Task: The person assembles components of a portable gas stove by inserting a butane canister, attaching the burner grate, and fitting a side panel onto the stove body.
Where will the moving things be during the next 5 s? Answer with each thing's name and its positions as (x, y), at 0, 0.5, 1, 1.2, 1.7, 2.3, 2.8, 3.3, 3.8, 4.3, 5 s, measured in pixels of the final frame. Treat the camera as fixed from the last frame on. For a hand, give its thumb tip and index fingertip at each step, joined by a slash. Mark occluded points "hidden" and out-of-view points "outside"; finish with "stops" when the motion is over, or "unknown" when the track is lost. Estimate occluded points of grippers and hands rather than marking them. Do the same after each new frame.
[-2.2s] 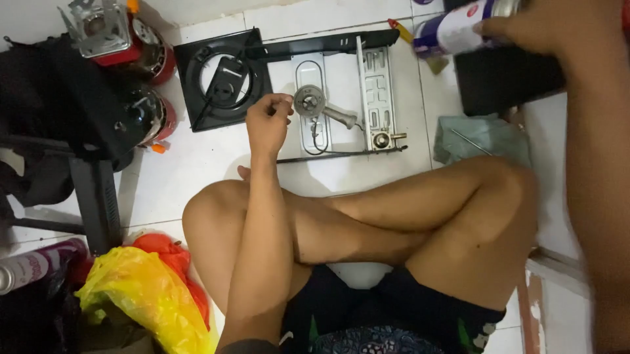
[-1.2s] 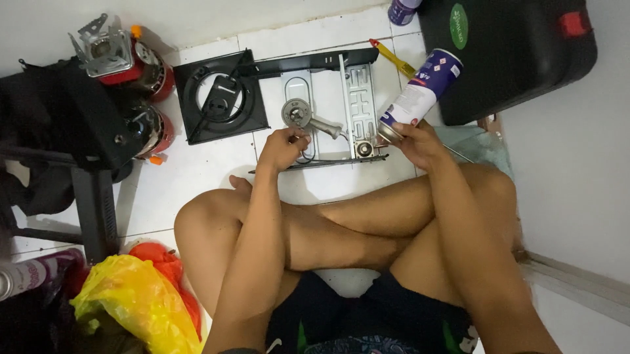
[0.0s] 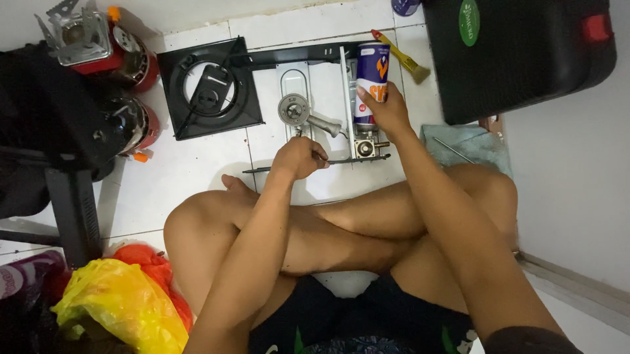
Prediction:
black stove control knob: (208, 97) (208, 97) (208, 97) (208, 97) (208, 97) (208, 97) (208, 97) (208, 97) (208, 97) (257, 119) (348, 158)
left hand: (324, 165)/(325, 160) (322, 164)/(323, 161) (322, 167)/(323, 161) (326, 167)/(321, 158) (326, 167)/(321, 158) (325, 167)/(324, 161) (326, 164)/(325, 160) (327, 168)/(326, 162) (286, 123)/(289, 124) (222, 106)/(210, 97) (352, 171)/(344, 147)
right hand: (352, 89)/(371, 85) (349, 93)/(368, 91) (351, 103)/(379, 101) (364, 103)/(387, 101) (376, 133)/(384, 116) (354, 183)/(353, 168) (352, 181)/(353, 174) (347, 185)/(355, 186) (371, 168)/(369, 163) (397, 142)/(392, 152) (368, 179)/(371, 166)

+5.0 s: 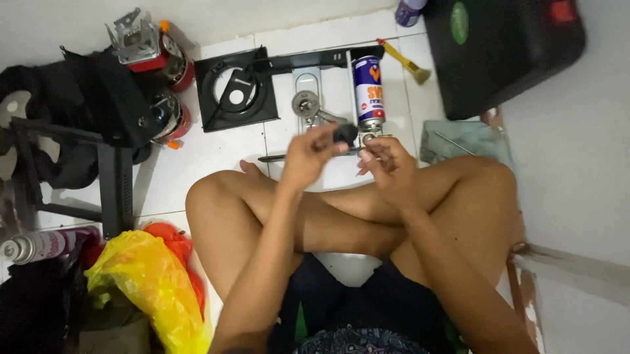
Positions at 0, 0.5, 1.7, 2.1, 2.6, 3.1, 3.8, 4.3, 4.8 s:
black stove control knob: (345, 134) (364, 185) (374, 159) stops
left hand: (349, 145)/(342, 126) (360, 198)/(358, 176) (350, 158)/(356, 144) stops
right hand: (364, 154)/(367, 144) (375, 188)/(381, 168) (376, 166)/(380, 164) stops

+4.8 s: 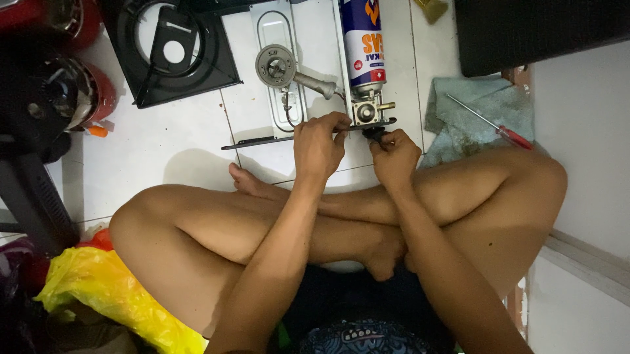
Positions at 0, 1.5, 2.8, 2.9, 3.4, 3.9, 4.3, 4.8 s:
left hand: (342, 134)/(349, 124) (349, 133)/(361, 120) (345, 131)/(357, 126) (344, 129)/(356, 124) (345, 135)/(352, 129) (163, 133)/(161, 129) (231, 151)/(233, 148) (231, 151)/(233, 139)
right hand: (378, 141)/(382, 142) (374, 137)/(379, 137) (376, 130)/(373, 127) (372, 132)/(365, 131) (362, 133)/(370, 128) (371, 131)/(373, 131) (371, 133)/(378, 131) (372, 133)/(379, 130)

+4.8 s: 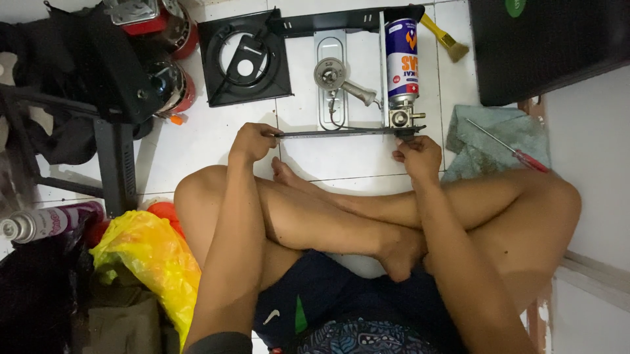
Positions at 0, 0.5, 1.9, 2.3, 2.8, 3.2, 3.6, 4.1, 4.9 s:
left hand: (276, 142)/(279, 134) (276, 143)/(275, 127) (282, 144)/(278, 129) (270, 145)/(265, 135) (276, 144)/(274, 127) stops
right hand: (398, 140)/(404, 141) (407, 143)/(407, 144) (406, 141)/(408, 141) (402, 140)/(402, 142) (405, 140)/(401, 141) (410, 139)/(401, 141) stops

